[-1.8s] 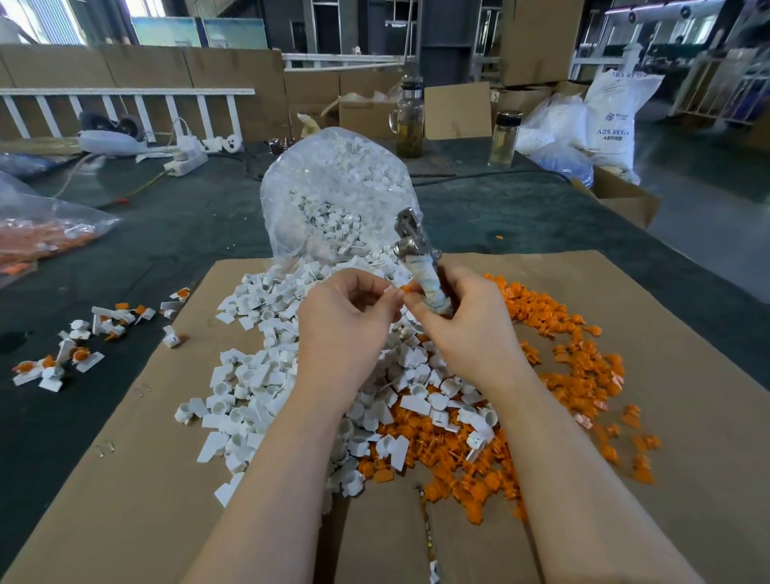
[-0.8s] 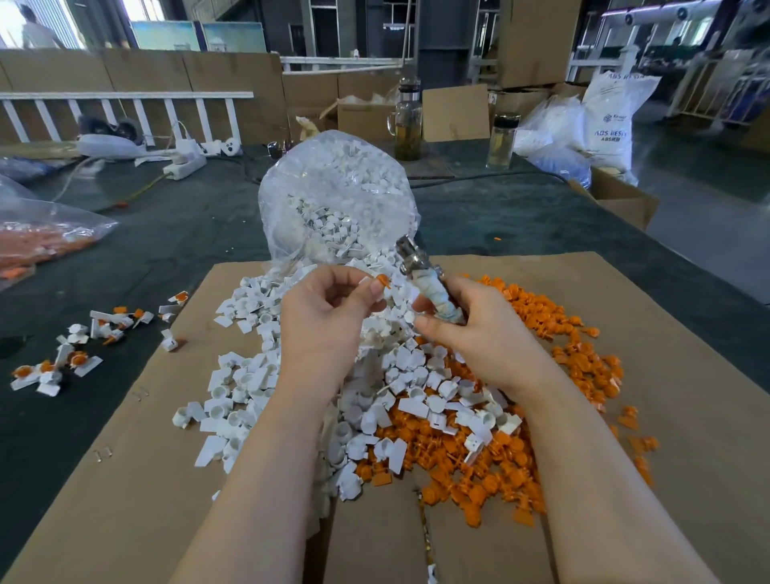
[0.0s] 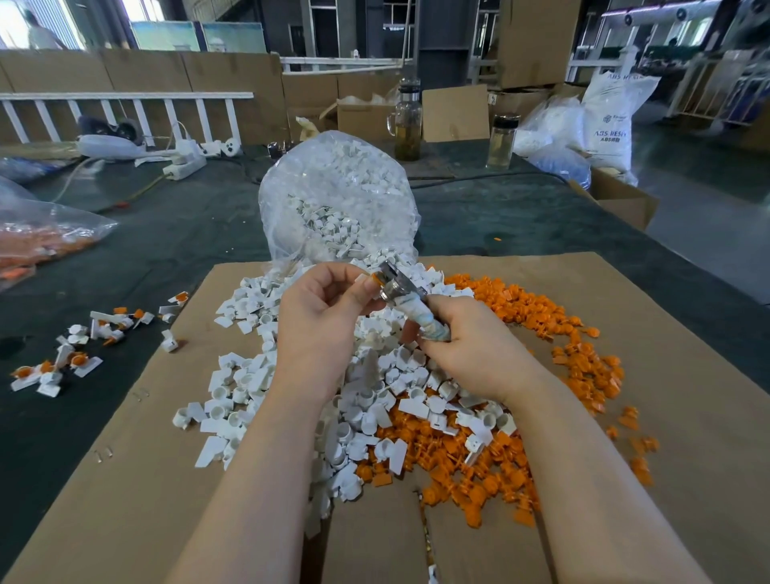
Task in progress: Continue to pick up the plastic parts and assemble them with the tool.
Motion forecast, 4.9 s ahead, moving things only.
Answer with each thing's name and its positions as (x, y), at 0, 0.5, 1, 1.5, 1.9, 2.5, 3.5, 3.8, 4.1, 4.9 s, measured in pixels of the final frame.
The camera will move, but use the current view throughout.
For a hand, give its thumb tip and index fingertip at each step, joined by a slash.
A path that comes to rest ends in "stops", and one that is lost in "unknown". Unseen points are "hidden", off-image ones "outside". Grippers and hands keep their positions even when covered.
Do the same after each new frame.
metal pliers with taped handle: (413, 306) (442, 279) (470, 288) (405, 307) (412, 303) (480, 315) (448, 269) (446, 260) (442, 254) (437, 251)
white plastic part with orange cap: (373, 279) (238, 285) hidden hidden hidden hidden hidden hidden hidden hidden
small white plastic part: hidden hidden hidden hidden hidden hidden (371, 306) (377, 306) (378, 287) (372, 290)
small orange plastic cap: hidden hidden hidden hidden hidden hidden hidden (427, 306) (418, 296) (410, 287)
left hand: (371, 282)/(371, 281) (241, 286)/(248, 284) (173, 315)/(177, 304) (420, 296)/(413, 302) (406, 282)/(395, 292) (373, 317)/(323, 314) (375, 312)/(389, 290) (371, 313)/(393, 288) (386, 288)/(390, 279) (381, 283)/(380, 274)
right hand: (409, 334)/(404, 333) (436, 306)/(439, 312) (475, 311)/(482, 321) (417, 340)/(420, 319) (423, 323)/(415, 280) (498, 343)/(514, 349) (439, 302)/(440, 308) (436, 294)/(432, 296) (425, 287)/(429, 293) (415, 282)/(428, 296)

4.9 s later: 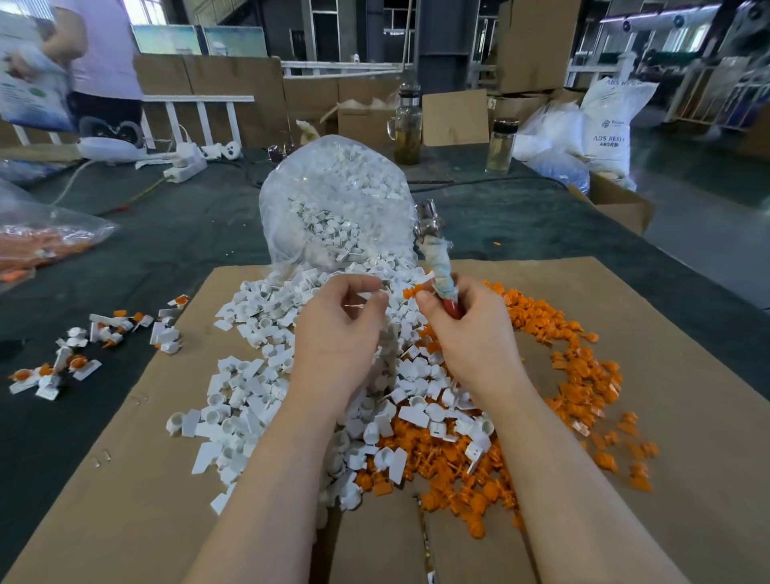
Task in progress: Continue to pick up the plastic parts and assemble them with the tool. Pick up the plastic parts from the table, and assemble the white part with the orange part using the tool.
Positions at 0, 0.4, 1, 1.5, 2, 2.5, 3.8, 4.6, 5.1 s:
metal pliers with taped handle: (437, 256) (437, 254) (426, 260) (428, 261) (420, 260) (415, 263) (405, 304) (458, 275) (460, 304)
small white plastic part: (372, 295) (376, 293) (389, 289) (399, 287) (396, 288) (382, 288) (351, 273) hidden hidden
small orange plastic cap: (410, 293) (406, 289) (405, 289) (411, 287) (407, 287) (395, 289) (364, 273) hidden hidden
left hand: (381, 288)/(380, 279) (391, 297)/(389, 277) (398, 294)/(392, 292) (404, 292)/(400, 288) (406, 291)/(401, 289) (392, 284)/(384, 289) (364, 277)/(356, 273) unknown
right hand: (415, 287)/(428, 301) (414, 287)/(418, 290) (408, 293)/(420, 284) (413, 292)/(423, 285) (408, 296)/(416, 283) (405, 299)/(403, 292) (412, 338)/(404, 340) (456, 301)/(461, 314) (463, 325)/(478, 338)

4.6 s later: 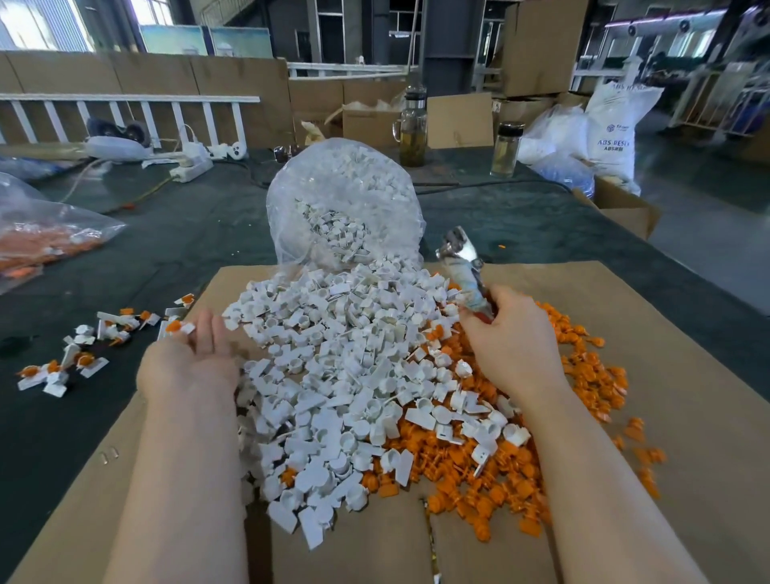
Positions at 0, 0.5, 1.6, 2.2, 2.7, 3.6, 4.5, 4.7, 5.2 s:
metal pliers with taped handle: (466, 278) (467, 306) (465, 295) (461, 265) (457, 258) (451, 258) (443, 262) (438, 263) (424, 269)
small white plastic part: hidden hidden (386, 306) (384, 303) (377, 299) (389, 296) (404, 292) stops
small orange plastic cap: hidden hidden hidden hidden (428, 297) (417, 290) stops
right hand: (463, 304)/(468, 317) (470, 328)/(484, 341) (468, 317)/(479, 328) (446, 296)/(445, 288) (430, 291)/(433, 288) (420, 290)/(424, 282) (419, 289)/(430, 286) (417, 293)/(429, 287) (414, 304)/(419, 290)

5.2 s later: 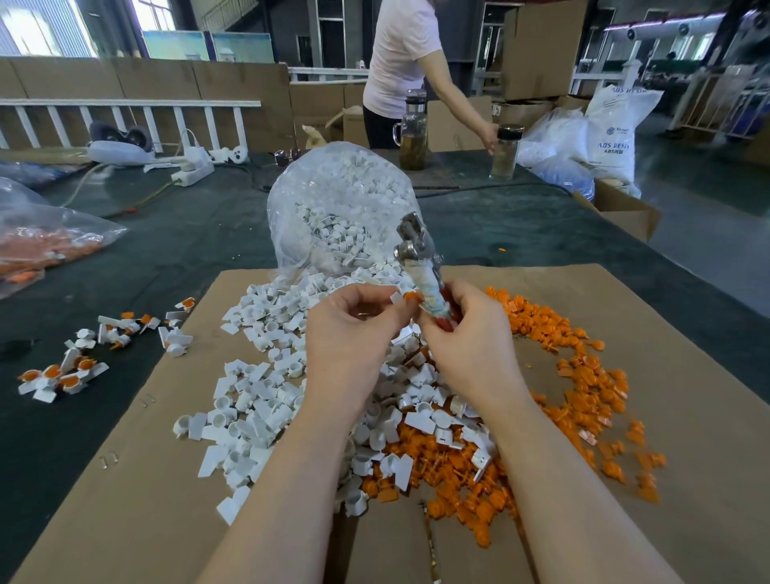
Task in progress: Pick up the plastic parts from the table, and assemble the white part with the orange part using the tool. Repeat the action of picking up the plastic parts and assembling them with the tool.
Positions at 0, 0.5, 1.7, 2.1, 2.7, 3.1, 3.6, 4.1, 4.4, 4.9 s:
metal pliers with taped handle: (422, 272) (425, 286) (407, 314) (465, 283) (469, 319) (462, 325) (472, 281) (434, 268) (437, 269) (441, 265)
small white plastic part: (397, 297) (369, 287) (354, 283) (207, 309) hidden hidden hidden hidden hidden hidden
small orange plastic cap: (410, 296) (384, 287) (367, 281) (195, 309) hidden hidden hidden hidden hidden hidden
left hand: (412, 300)/(400, 295) (381, 288)/(373, 283) (368, 289)/(364, 280) (212, 311)/(219, 309) (294, 280)/(287, 276) (377, 337)/(379, 322) (365, 303)/(365, 305) (396, 298)/(390, 293) (411, 301)/(418, 297) (407, 297)/(407, 294)
right hand: (413, 308)/(418, 294) (416, 323)/(415, 322) (412, 347)/(406, 349) (461, 311)/(466, 326) (475, 341)/(490, 347) (483, 352)/(486, 353) (460, 307)/(466, 314) (407, 307)/(427, 283) (412, 309)/(430, 281) (417, 304)/(429, 277)

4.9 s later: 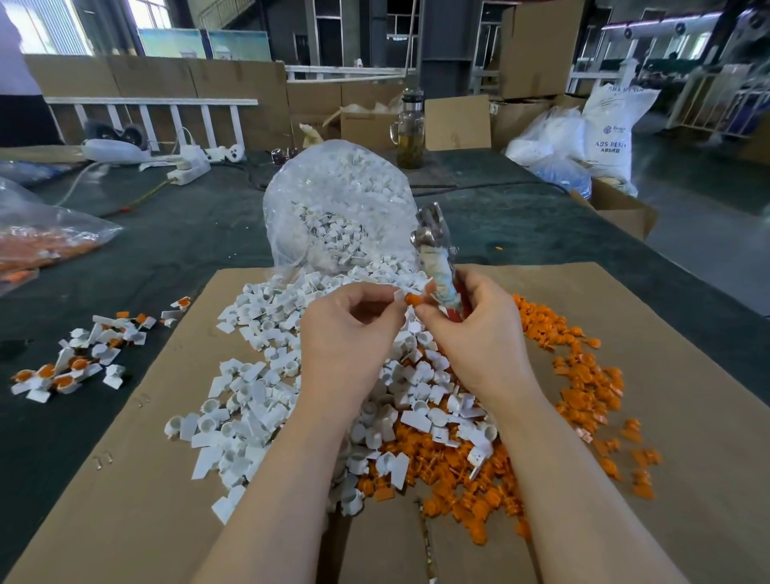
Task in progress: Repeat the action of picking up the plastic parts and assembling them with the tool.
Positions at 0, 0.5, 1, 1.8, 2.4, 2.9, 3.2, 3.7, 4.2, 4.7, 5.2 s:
metal pliers with taped handle: (438, 264) (437, 261) (427, 265) (429, 270) (419, 299) (409, 311) (407, 314) (463, 287) (469, 314) (455, 324) (452, 325)
small white plastic part: (399, 295) (398, 296) (392, 299) (394, 298) (358, 282) (358, 281) (356, 282) (212, 301) hidden hidden hidden
small orange plastic cap: (413, 299) (412, 297) (405, 301) (407, 298) (372, 281) (372, 281) (370, 282) (200, 299) hidden hidden hidden
left hand: (404, 296)/(404, 293) (407, 295)/(398, 294) (400, 298)/(395, 300) (402, 297)/(397, 297) (367, 282)/(367, 285) (368, 284)/(365, 284) (366, 285)/(365, 286) (216, 303)/(218, 294) (187, 312)/(191, 298) (382, 336)/(369, 321) (375, 338)/(375, 326)
right hand: (414, 303)/(426, 276) (411, 301)/(428, 278) (408, 303)/(421, 280) (409, 297)/(416, 303) (407, 337)/(415, 338) (406, 345)/(404, 345) (411, 349)/(405, 349) (456, 311)/(465, 329) (471, 340)/(486, 348) (465, 351)/(476, 355) (465, 351)/(475, 358)

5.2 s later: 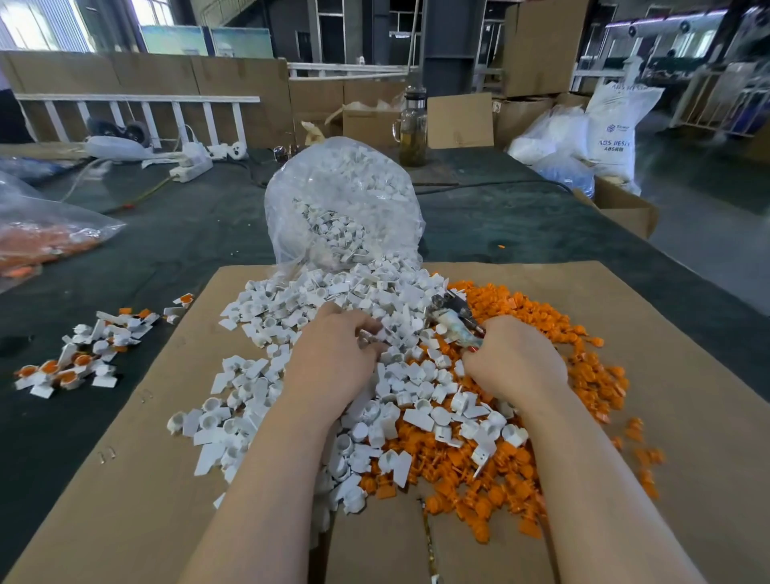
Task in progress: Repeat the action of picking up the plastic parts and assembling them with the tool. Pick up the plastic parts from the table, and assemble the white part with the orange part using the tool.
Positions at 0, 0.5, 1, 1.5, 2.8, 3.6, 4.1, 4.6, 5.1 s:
metal pliers with taped handle: (455, 323) (465, 300) (469, 267) (437, 271) (447, 264) (540, 274) (541, 293) (561, 283) (586, 281)
small white plastic part: hidden (363, 333) (385, 301) (396, 299) (403, 295) (386, 290) (385, 291) (389, 293) (389, 296)
small orange plastic cap: hidden hidden (442, 306) (419, 300) (417, 292) hidden hidden hidden hidden
left hand: (378, 335)/(378, 323) (383, 321)/(373, 317) (380, 300)/(393, 282) (410, 301)/(400, 294) (412, 302)/(406, 301) (392, 299)/(387, 295) (388, 298)/(384, 295) (394, 299)/(388, 296) (395, 301)/(389, 297)
right hand: (468, 349)/(478, 356) (464, 327)/(476, 333) (453, 302)/(444, 297) (417, 302)/(416, 299) (420, 293)/(426, 284) (539, 303)/(553, 293) (545, 329)/(557, 322) (559, 319)/(577, 315) (583, 317)/(601, 321)

